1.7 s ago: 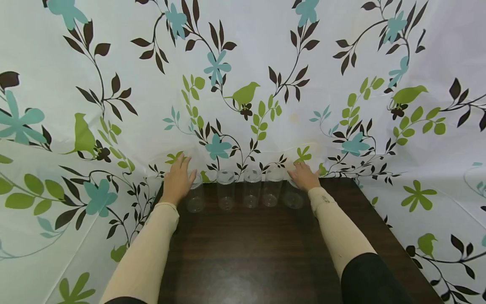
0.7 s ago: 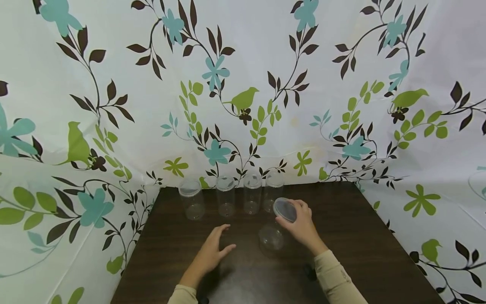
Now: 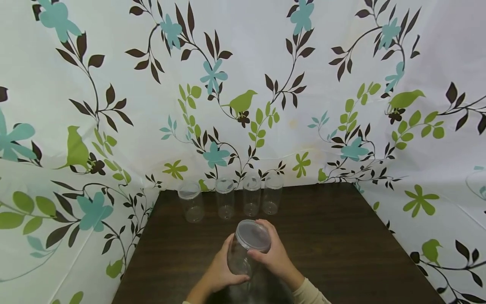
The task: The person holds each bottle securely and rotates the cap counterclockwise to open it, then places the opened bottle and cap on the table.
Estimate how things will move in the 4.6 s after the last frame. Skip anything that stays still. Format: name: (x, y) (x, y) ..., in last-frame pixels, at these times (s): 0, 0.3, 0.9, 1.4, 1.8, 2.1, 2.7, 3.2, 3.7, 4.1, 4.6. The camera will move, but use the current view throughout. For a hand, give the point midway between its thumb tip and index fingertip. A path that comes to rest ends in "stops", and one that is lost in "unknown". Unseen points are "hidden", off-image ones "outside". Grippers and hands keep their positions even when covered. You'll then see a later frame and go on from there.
clear plastic jar: (244, 263) (245, 263) (246, 267) (240, 256) (240, 256) (241, 261) (237, 253) (236, 247) (240, 259) (236, 250) (236, 253)
round translucent jar lid: (253, 236) (254, 234) (251, 235) (245, 229) (246, 230) (246, 233) (241, 226) (242, 224) (247, 230) (239, 224) (240, 227)
left hand: (241, 259) (242, 258) (242, 263) (235, 255) (234, 254) (236, 258) (231, 251) (232, 247) (236, 255) (229, 249) (230, 250)
right hand: (250, 240) (250, 239) (251, 243) (251, 232) (243, 234) (244, 238) (249, 227) (243, 228) (248, 229) (250, 226) (241, 231)

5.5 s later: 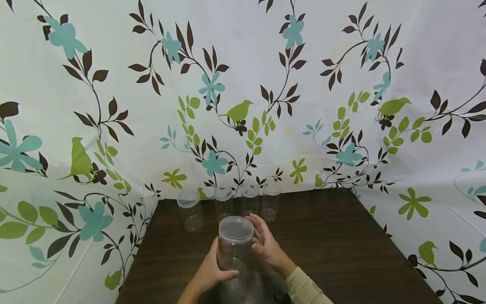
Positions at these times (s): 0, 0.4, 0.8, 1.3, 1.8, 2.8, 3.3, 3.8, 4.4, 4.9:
clear plastic jar: (234, 256) (231, 253) (237, 265) (238, 266) (229, 254) (237, 269) (227, 255) (234, 263) (238, 271) (228, 255)
round translucent jar lid: (236, 228) (235, 228) (242, 234) (243, 235) (232, 229) (241, 237) (228, 229) (237, 236) (241, 239) (230, 230)
left hand: (227, 255) (224, 252) (232, 262) (232, 263) (222, 254) (231, 265) (221, 256) (228, 262) (232, 266) (221, 255)
right hand: (249, 230) (241, 235) (242, 237) (249, 228) (240, 236) (245, 235) (245, 234) (238, 239) (246, 231) (239, 236)

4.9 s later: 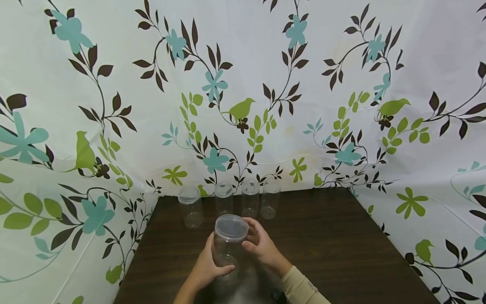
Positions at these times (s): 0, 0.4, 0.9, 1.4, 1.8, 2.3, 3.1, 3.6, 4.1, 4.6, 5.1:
clear plastic jar: (229, 251) (234, 258) (236, 263) (227, 252) (231, 257) (235, 265) (223, 251) (230, 258) (234, 267) (225, 253) (231, 261)
round translucent jar lid: (232, 226) (238, 232) (239, 234) (230, 226) (235, 231) (237, 235) (225, 226) (234, 232) (236, 236) (226, 228) (234, 234)
left hand: (222, 251) (230, 257) (230, 259) (221, 252) (227, 255) (229, 260) (218, 252) (226, 256) (227, 261) (219, 253) (226, 259)

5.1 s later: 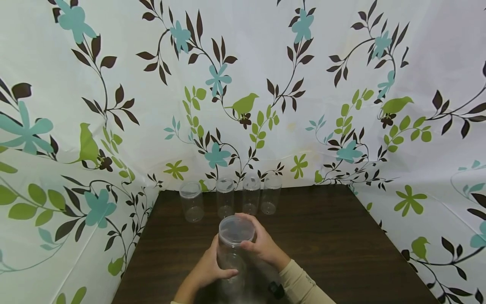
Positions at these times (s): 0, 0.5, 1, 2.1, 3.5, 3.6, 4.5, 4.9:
clear plastic jar: (232, 255) (234, 260) (224, 247) (234, 262) (233, 260) (229, 258) (231, 255) (232, 261)
round translucent jar lid: (237, 229) (237, 230) (226, 223) (236, 231) (234, 231) (230, 229) (234, 230) (235, 232)
left hand: (228, 253) (228, 255) (218, 246) (227, 257) (226, 256) (223, 254) (225, 255) (228, 259)

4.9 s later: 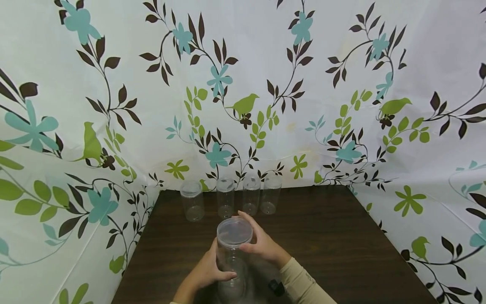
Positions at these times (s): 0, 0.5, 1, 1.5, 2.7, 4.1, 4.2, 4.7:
clear plastic jar: (232, 259) (225, 248) (228, 250) (232, 260) (234, 260) (235, 256) (235, 255) (237, 250)
round translucent jar lid: (235, 231) (227, 224) (230, 226) (234, 231) (261, 213) (273, 214) (275, 214) (286, 215)
left hand: (228, 257) (220, 249) (222, 249) (227, 255) (229, 258) (230, 254) (230, 253) (232, 251)
right hand: (236, 231) (239, 227) (234, 229) (235, 230) (264, 217) (268, 215) (271, 214) (284, 215)

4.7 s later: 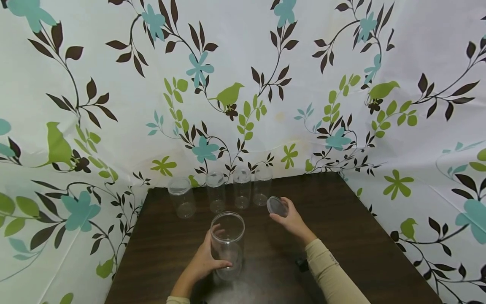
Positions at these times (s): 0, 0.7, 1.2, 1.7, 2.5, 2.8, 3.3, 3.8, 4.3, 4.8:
clear plastic jar: (228, 247) (238, 235) (249, 221) (261, 211) (280, 200) (287, 197) (293, 192) (292, 190) stops
round translucent jar lid: (277, 208) (280, 213) (284, 221) (287, 229) (294, 237) (295, 239) stops
left hand: (223, 247) (231, 236) (242, 225) (253, 215) (274, 204) (281, 201) (286, 197) (286, 194) stops
right hand: (275, 208) (279, 215) (283, 224) (286, 231) (294, 239) (295, 242) stops

